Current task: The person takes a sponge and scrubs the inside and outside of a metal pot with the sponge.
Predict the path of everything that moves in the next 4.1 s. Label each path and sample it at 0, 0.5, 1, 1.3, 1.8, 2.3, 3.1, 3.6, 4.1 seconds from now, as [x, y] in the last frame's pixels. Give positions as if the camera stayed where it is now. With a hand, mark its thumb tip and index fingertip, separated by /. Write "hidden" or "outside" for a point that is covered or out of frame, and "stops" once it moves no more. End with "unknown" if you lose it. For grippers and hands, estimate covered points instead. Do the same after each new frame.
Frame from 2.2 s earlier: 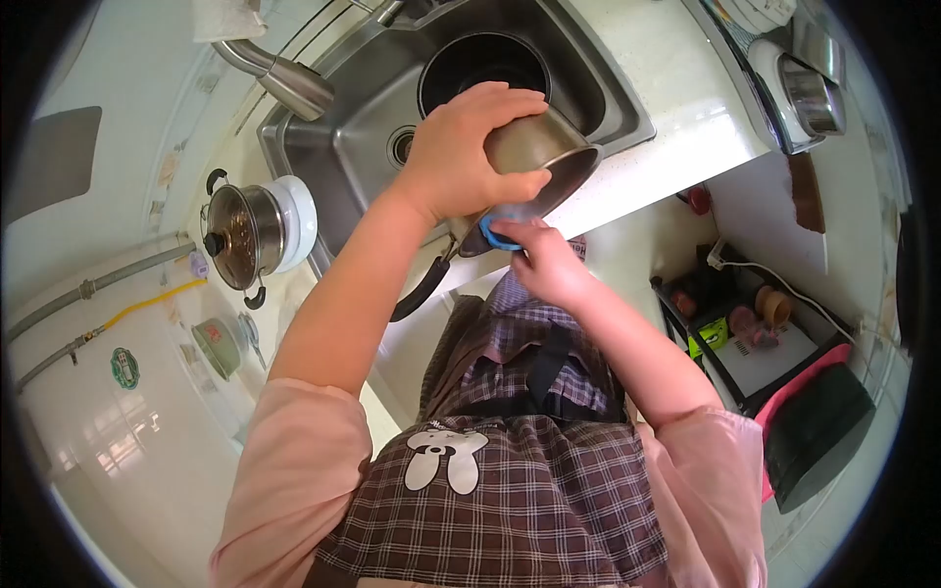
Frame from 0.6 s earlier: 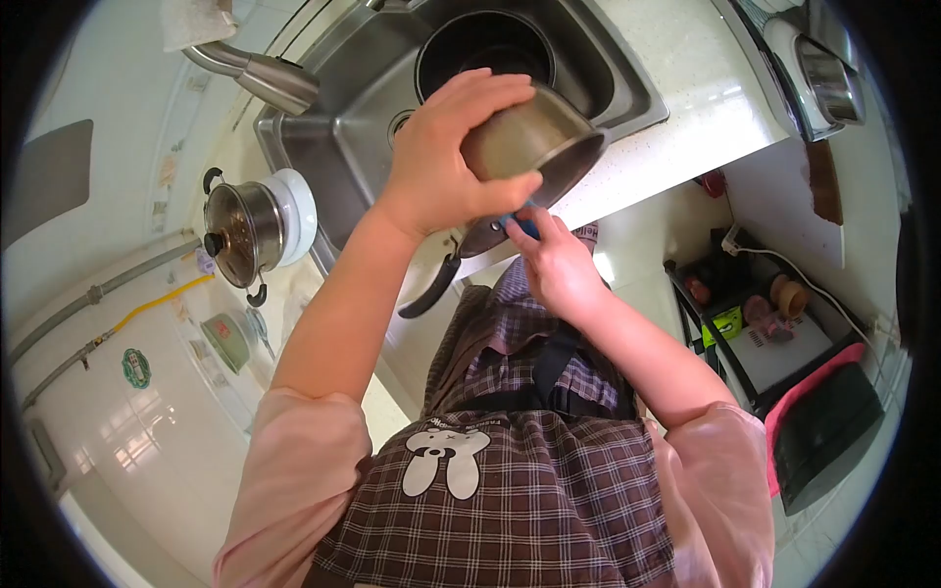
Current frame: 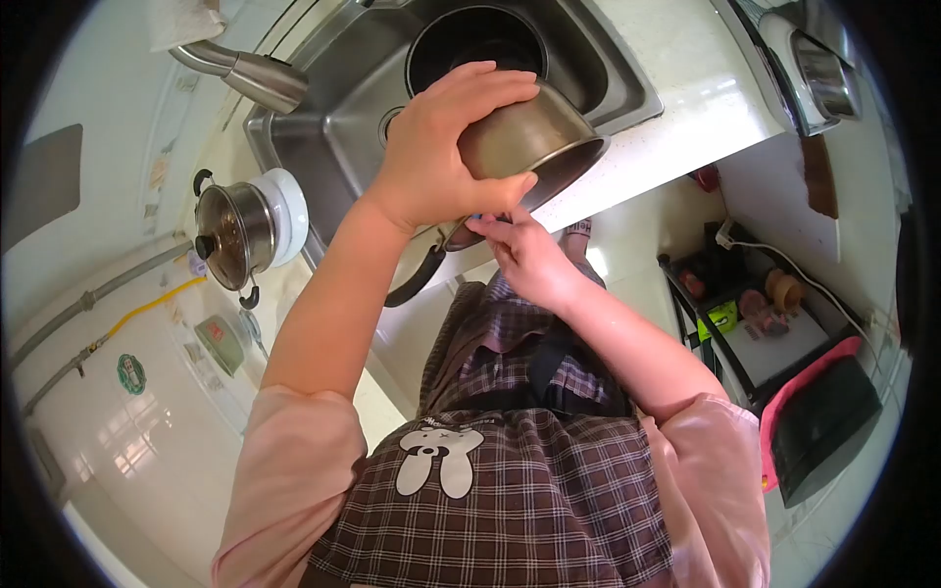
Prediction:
steel saucepan with black handle: [526, 156] [519, 155] [516, 153] [510, 154] [518, 160] [527, 168] [525, 176] [523, 175] [501, 179]
blue sponge with dark scouring side: [479, 220] [459, 223] [468, 188] [472, 170] hidden hidden [496, 226] [499, 226] [481, 227]
left hand: [518, 176]/[526, 90] [497, 175]/[506, 92] [494, 170]/[504, 87] [484, 161]/[490, 79] [495, 178]/[505, 95] [516, 180]/[526, 101] [514, 166]/[515, 90] [515, 169]/[504, 95] [462, 203]/[458, 112]
right hand: [492, 245]/[475, 230] [475, 228]/[470, 224] [493, 196]/[485, 187] [478, 194]/[479, 191] [434, 195]/[435, 178] [488, 178]/[484, 169] [513, 236]/[509, 229] [515, 235]/[516, 232] [490, 232]/[489, 232]

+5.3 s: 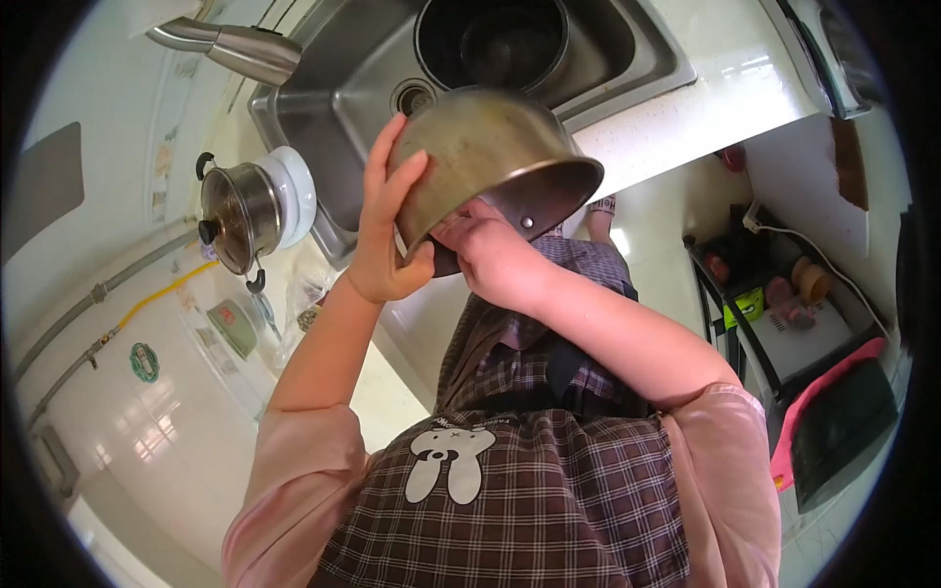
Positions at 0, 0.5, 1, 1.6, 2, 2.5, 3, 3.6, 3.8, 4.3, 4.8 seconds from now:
steel saucepan with black handle: [490, 171] [506, 174] [477, 135] outside [161, 38] [174, 155] [298, 109] [244, 141] [188, 212] [221, 191] [243, 184]
blue sponge with dark scouring side: hidden [481, 203] [474, 215] [412, 166] [204, 425] [221, 461] [230, 458] [202, 405] [203, 388] [207, 339] [276, 195]
left hand: [435, 238]/[429, 154] [443, 240]/[427, 148] [454, 240]/[384, 149] [494, 230]/[502, 135] [340, 320]/[316, 230] [348, 336]/[320, 294] [404, 325]/[388, 279] [391, 311]/[318, 244] [355, 385]/[293, 276] [352, 361]/[320, 294] [354, 351]/[331, 302]
right hand: [449, 248]/[429, 226] [504, 240]/[485, 216] [499, 237]/[486, 210] [385, 183]/[378, 134] [260, 444]/[161, 408] [281, 476]/[211, 474] [278, 477]/[213, 455] [280, 450]/[208, 408] [270, 360]/[223, 290] [237, 367]/[259, 358] [367, 252]/[280, 190]

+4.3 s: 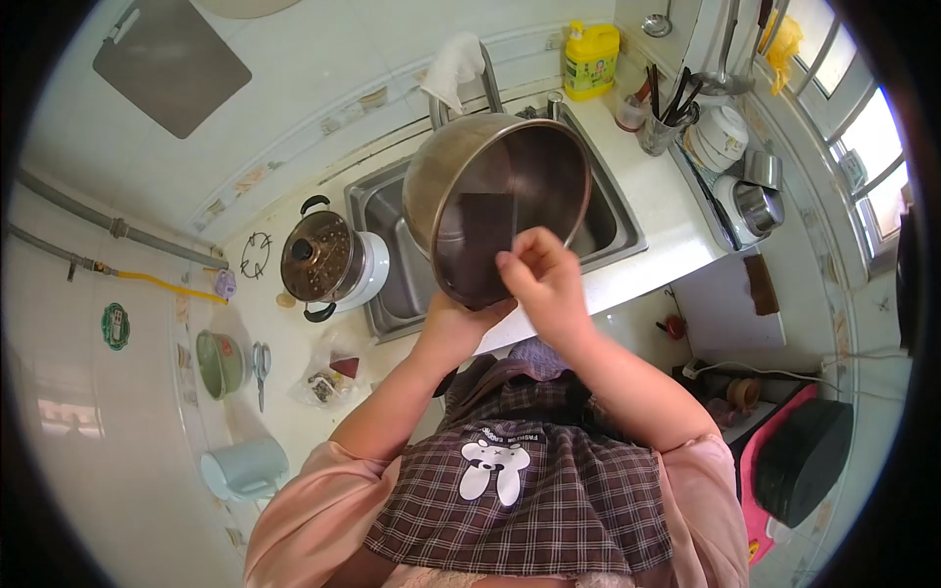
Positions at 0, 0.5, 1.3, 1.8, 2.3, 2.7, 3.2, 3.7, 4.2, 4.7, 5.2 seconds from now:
steel saucepan with black handle: [497, 203] [498, 208] [506, 219] [510, 228] [512, 239] [526, 250] [526, 236] [539, 240] [530, 232] [536, 276] [542, 282]
blue sponge with dark scouring side: [482, 243] [523, 217] [522, 193] [526, 208] [536, 211] [507, 202] [463, 276] [541, 227] [502, 294] [557, 315] [553, 329]
left hand: [512, 304]/[500, 273] [504, 308]/[493, 285] [513, 318]/[508, 301] [511, 322]/[509, 304] [518, 338]/[516, 315] [528, 346]/[525, 329] [526, 334]/[521, 323] [528, 318]/[512, 336] [516, 307]/[500, 321] [498, 299]/[511, 333] [501, 299]/[513, 336]
right hand: [497, 258]/[512, 258] [548, 249]/[531, 215] [531, 234]/[523, 209] [529, 247]/[526, 237] [538, 257]/[535, 240] [480, 212]/[473, 221] [486, 291]/[457, 274] [538, 261]/[539, 260] [518, 302]/[514, 304] [564, 320]/[573, 313] [548, 339]/[561, 341]

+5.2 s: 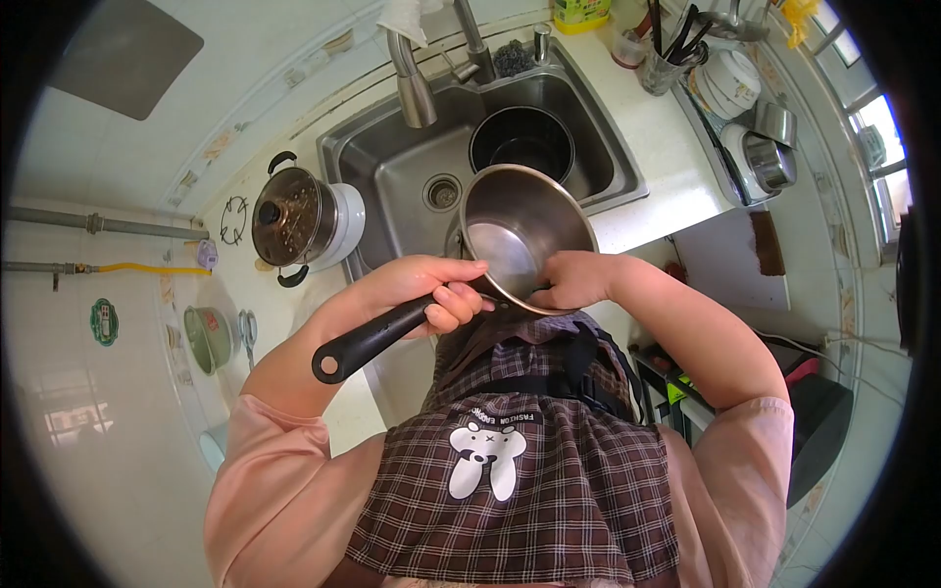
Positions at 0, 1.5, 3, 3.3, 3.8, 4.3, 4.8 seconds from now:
steel saucepan with black handle: [523, 238] [448, 222] [426, 253] [423, 284] [421, 270] [431, 252] [462, 263]
blue sponge with dark scouring side: [541, 288] [478, 314] hidden hidden [433, 306] hidden hidden
left hand: [476, 260]/[491, 303] [359, 140]/[377, 203] [417, 112]/[405, 168] [448, 110]/[424, 168] [446, 136]/[432, 178] [371, 87]/[368, 137] [398, 166]/[418, 189]
right hand: [535, 301]/[551, 301] [470, 311]/[458, 291] [472, 301]/[463, 272] [514, 239]/[492, 203] [484, 214]/[382, 269] [488, 337]/[482, 302] [542, 290]/[518, 224]

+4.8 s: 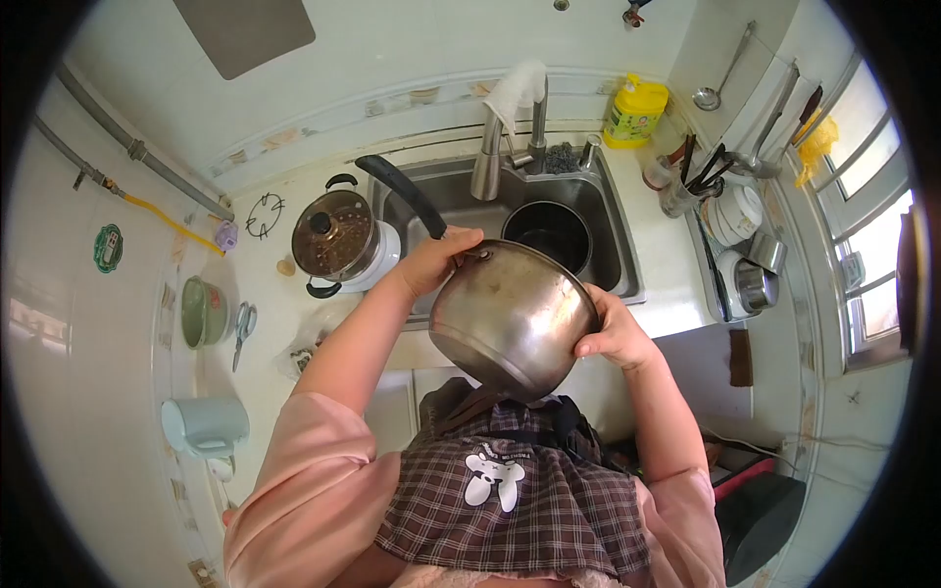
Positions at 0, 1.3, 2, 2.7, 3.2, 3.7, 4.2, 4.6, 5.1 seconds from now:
steel saucepan with black handle: [510, 318] [442, 289] [471, 266] [494, 280] [505, 285] [512, 292] [482, 294] [429, 331] [372, 327]
blue sponge with dark scouring side: hidden [500, 269] [483, 269] [525, 252] [565, 270] [565, 315] [558, 333] [490, 335] [488, 366]
left hand: [480, 229]/[487, 251] [395, 277]/[400, 295] [442, 277]/[440, 287] [456, 279]/[454, 289] [443, 273]/[444, 286] [456, 277]/[454, 293] [470, 284]/[463, 295] [412, 321]/[410, 330] [323, 327]/[330, 328]
right hand: [570, 349]/[557, 299] [495, 281]/[490, 255] [480, 281]/[519, 234] [515, 259]/[551, 222] [562, 270]/[573, 236] [553, 311]/[560, 299] [546, 323]/[555, 319] [476, 326]/[482, 323] [473, 342]/[480, 357]

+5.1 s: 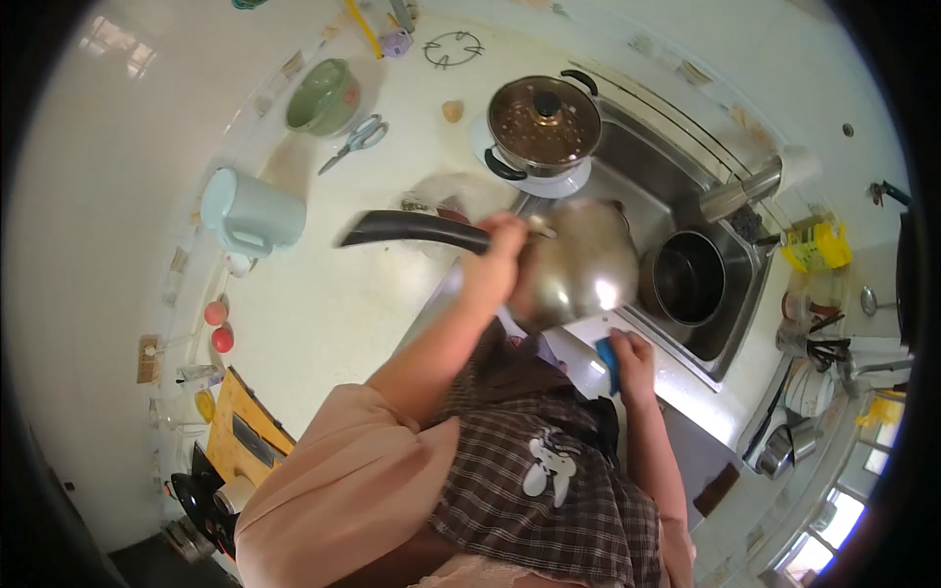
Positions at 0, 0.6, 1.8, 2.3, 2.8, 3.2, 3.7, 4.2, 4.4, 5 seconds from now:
steel saucepan with black handle: [573, 265] [282, 301] [568, 271] [602, 269] [634, 293] [651, 318] [648, 331] [643, 327] stops
blue sponge with dark scouring side: [607, 362] hidden hidden hidden hidden [646, 374] [685, 373] [661, 356] stops
maroon scouring pad: [453, 215] [453, 219] [601, 322] [603, 326] [602, 336] hidden hidden hidden hidden hidden
left hand: [516, 221]/[522, 228] [233, 334]/[243, 321] [501, 206]/[495, 228] [553, 217]/[554, 222] [600, 238]/[600, 250] [627, 280]/[618, 297] [640, 298]/[621, 304] [640, 306]/[619, 306] [644, 304]/[621, 305] [636, 308]/[621, 306]
right hand: [614, 331]/[606, 347] [462, 238]/[471, 226] [622, 322]/[622, 321] [617, 336]/[621, 338] [622, 340]/[622, 347] [645, 366]/[644, 364] [689, 364]/[702, 355] [661, 343]/[666, 346] stops

